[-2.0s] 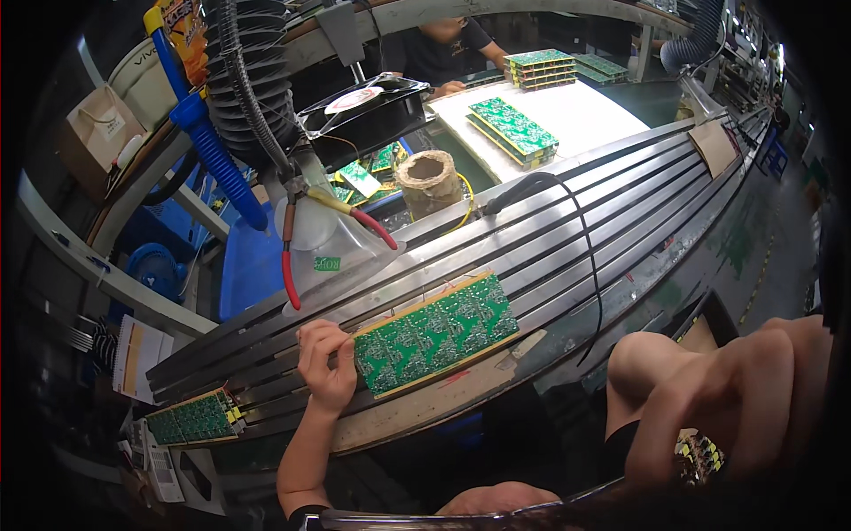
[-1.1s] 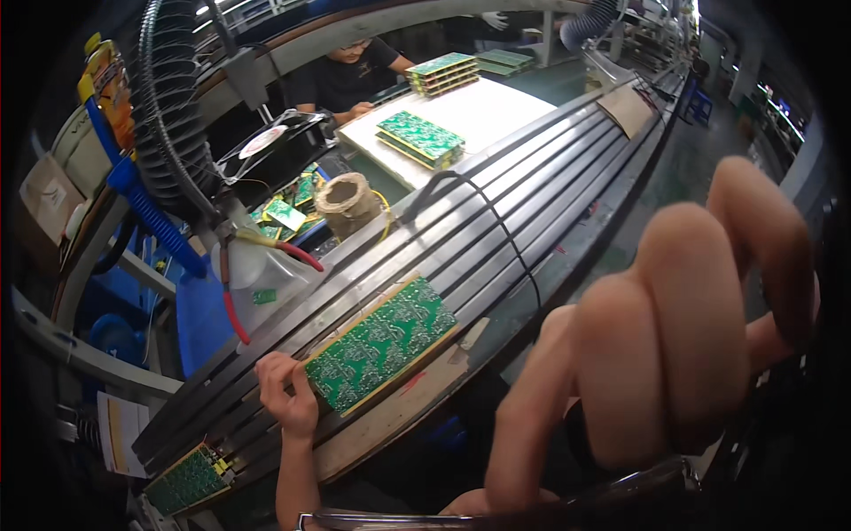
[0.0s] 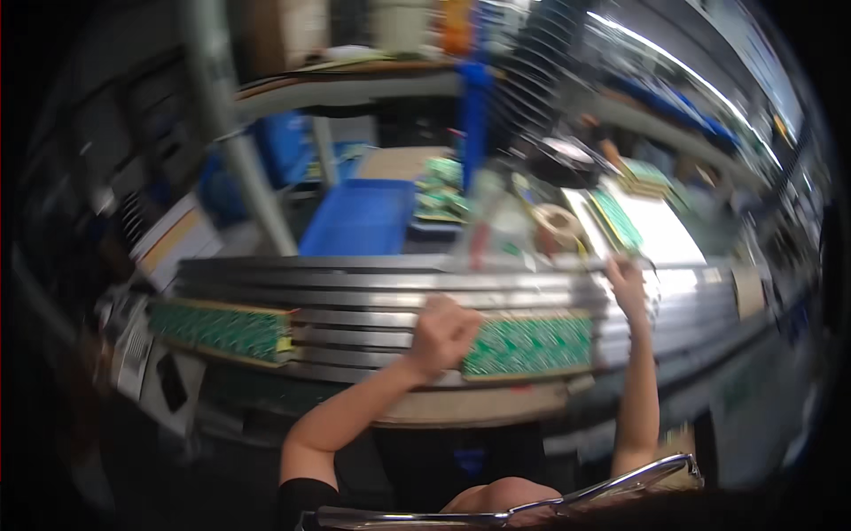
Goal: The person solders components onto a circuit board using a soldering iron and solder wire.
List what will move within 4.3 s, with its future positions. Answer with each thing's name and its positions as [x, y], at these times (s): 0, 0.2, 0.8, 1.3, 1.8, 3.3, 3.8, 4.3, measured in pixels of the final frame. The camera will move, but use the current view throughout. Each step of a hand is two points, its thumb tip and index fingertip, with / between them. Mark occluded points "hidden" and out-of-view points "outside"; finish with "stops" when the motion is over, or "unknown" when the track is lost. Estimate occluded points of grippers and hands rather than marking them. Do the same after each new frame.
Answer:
black soldering iron: [622, 258] [629, 260] [624, 256] [632, 287] [629, 292] [618, 279] [597, 363] [583, 374]
thin solder wire: hidden hidden hidden hidden hidden [485, 326] [507, 350] [507, 351]
left hand: [475, 324]/[476, 324] [490, 318]/[491, 319] [489, 316]/[487, 317] [480, 320]/[483, 319] outside [478, 333]/[488, 327] [485, 353]/[495, 350] [483, 354]/[492, 353]
right hand: [607, 264]/[602, 268] [625, 258]/[622, 265] [624, 261]/[617, 249] [640, 296]/[637, 284] [634, 295]/[629, 283] [605, 256]/[597, 239] [610, 383]/[605, 369] [595, 396]/[588, 380]

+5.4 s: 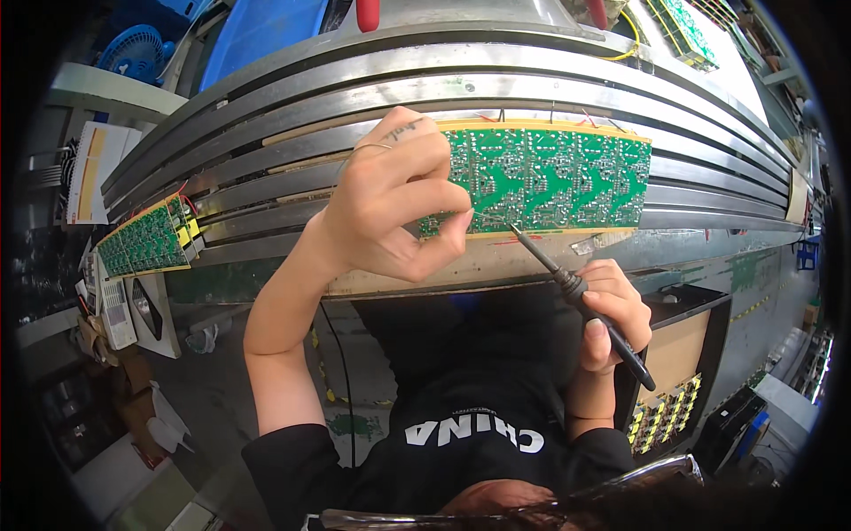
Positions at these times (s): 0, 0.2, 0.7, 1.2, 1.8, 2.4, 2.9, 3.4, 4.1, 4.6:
black soldering iron: [578, 295] [576, 293] [570, 298] [571, 299] [559, 290] [588, 285] [588, 277] [589, 280] [625, 260] [695, 121]
thin solder wire: [476, 215] [480, 216] [482, 219] [473, 223] [473, 224] [483, 213] [503, 214] [493, 191] [479, 158] [482, 171]
left hand: [448, 211]/[450, 215] [452, 212]/[453, 218] [456, 216]/[456, 219] [444, 218]/[440, 222] [446, 216]/[437, 224] [447, 214]/[445, 218] [472, 216]/[472, 219] unknown
right hand: [580, 323]/[577, 300] [577, 322]/[574, 297] [564, 328]/[565, 304] [574, 330]/[572, 305] [561, 322]/[558, 296] [590, 323]/[586, 295] [598, 309]/[591, 282] [594, 312]/[590, 285] [645, 295]/[634, 258] [667, 70]/[660, 48]

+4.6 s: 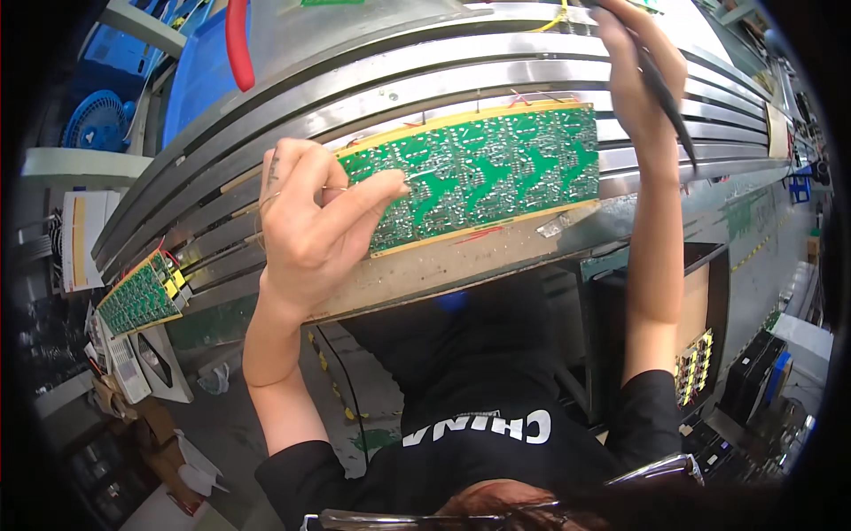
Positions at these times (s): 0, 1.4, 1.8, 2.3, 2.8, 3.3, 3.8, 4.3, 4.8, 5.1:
black soldering iron: [648, 73] [500, 265] [495, 252] [494, 241] [622, 163] [611, 120] [718, 76] outside [617, 73] [567, 183]
thin solder wire: [420, 175] [355, 219] [354, 201] [369, 183] [339, 134] [323, 132] [328, 145] [340, 152] [353, 159] [376, 159]
green circuit board panel: [476, 177] [476, 177] [476, 177] [476, 177] [476, 177] [491, 174] outside outside stops
left hand: [379, 175]/[393, 171] [331, 225]/[328, 221] [328, 212]/[323, 209] [346, 190]/[341, 194] [321, 157]/[319, 162] [306, 152]/[306, 154] [312, 159]/[312, 158] [325, 166]/[323, 161] [339, 179]/[338, 172] [344, 178]/[346, 176]
right hand: [606, 27]/[595, 6] [515, 300]/[502, 272] [517, 290]/[497, 257] [521, 280]/[502, 239] [555, 260]/[599, 197] [554, 230]/[591, 167] [676, 33]/[710, 46] outside [581, 65]/[576, 34] [578, 226]/[573, 185]

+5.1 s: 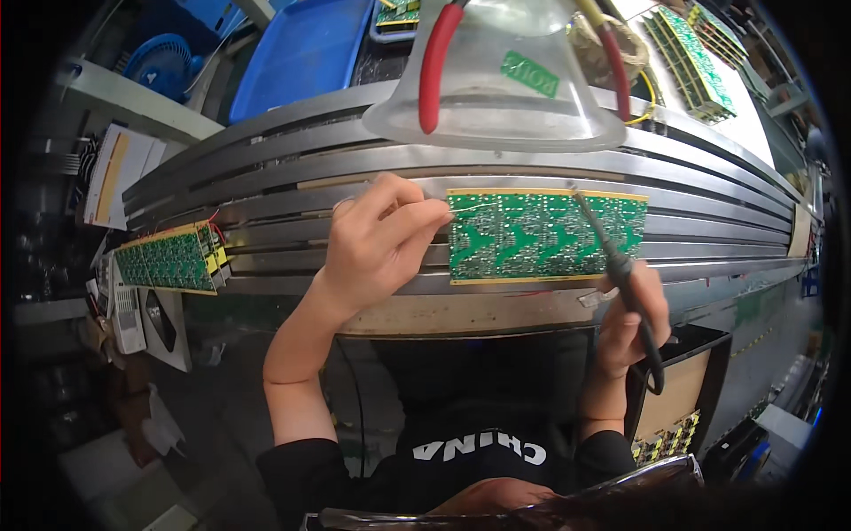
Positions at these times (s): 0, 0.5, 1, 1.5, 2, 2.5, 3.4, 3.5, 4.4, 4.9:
black soldering iron: [620, 272] [550, 294] [549, 292] [560, 291] [579, 297] [571, 307] [552, 302] [567, 303] [539, 323] [546, 319]
thin solder wire: [465, 210] [462, 229] [301, 342] [212, 405] [302, 342] [470, 227] [476, 230] [470, 228] [464, 259] [474, 219]
left hand: [430, 218]/[435, 218] [430, 233]/[432, 237] [251, 442]/[242, 438] [194, 381]/[190, 379] [379, 318]/[363, 308] [444, 234]/[450, 232] [447, 230]/[448, 236] [445, 231]/[445, 236] [440, 253]/[438, 255] [436, 238]/[440, 240]
right hand: [619, 308]/[624, 274] [553, 324]/[551, 294] [561, 325]/[551, 291] [576, 325]/[563, 289] [590, 330]/[580, 296] [583, 342]/[572, 313] [550, 332]/[552, 307] [557, 333]/[557, 307] [538, 349]/[529, 339] [545, 350]/[537, 337]

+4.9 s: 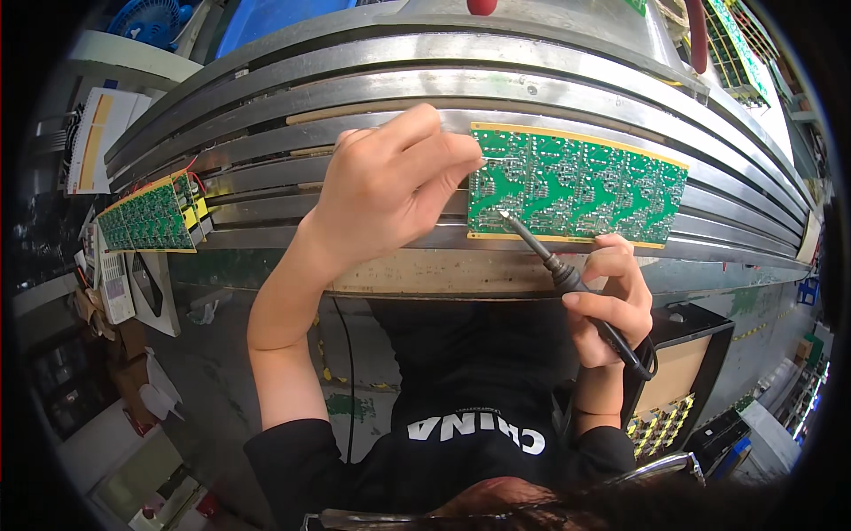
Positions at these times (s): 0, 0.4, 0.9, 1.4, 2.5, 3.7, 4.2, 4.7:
black soldering iron: [570, 284] [593, 283] [591, 279] [585, 292] [650, 270] [574, 286] [602, 280] [602, 278]
thin solder wire: [497, 159] [494, 206] [502, 214] [480, 150] [499, 161] [488, 192] [501, 210] [507, 210]
green circuit board panel: [582, 187] [582, 187] [582, 187] [582, 187] [562, 188] [546, 183] stops
left hand: [450, 179]/[456, 182] [463, 198]/[466, 203] [467, 205]/[473, 211] [450, 154]/[453, 155] [451, 161]/[459, 161] [446, 191]/[456, 191] [462, 200]/[463, 206] [469, 203]/[467, 210]
right hand: [567, 319]/[560, 304] [597, 317]/[598, 294] [595, 311]/[593, 286] [583, 330]/[584, 301] [653, 311]/[655, 270] [569, 312]/[564, 307] [612, 316]/[608, 286] [605, 316]/[601, 285]

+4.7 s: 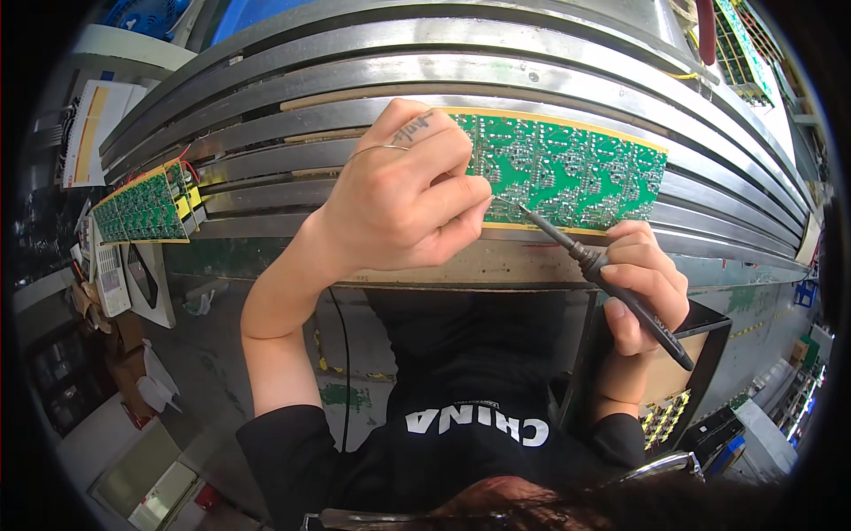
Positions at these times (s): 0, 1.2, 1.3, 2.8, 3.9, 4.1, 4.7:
black soldering iron: [600, 271] [583, 244] [583, 244] [588, 253] [629, 242] [622, 246] [593, 246]
thin solder wire: [504, 199] [490, 153] [491, 152] [505, 163] [490, 138] [508, 168] [508, 164]
green circuit board panel: [545, 173] [545, 173] [545, 173] [545, 173] [505, 172] stops
left hand: [464, 191]/[463, 198] [446, 158]/[455, 159] [446, 157]/[455, 158] [460, 167]/[469, 167] [442, 149]/[447, 147] [461, 172]/[471, 173] [464, 169]/[474, 171]
right hand: [602, 309]/[599, 278] [586, 280]/[581, 249] [584, 280]/[580, 250] [591, 292]/[586, 260] [636, 294]/[633, 251] [640, 292]/[634, 250] [593, 285]/[589, 250]

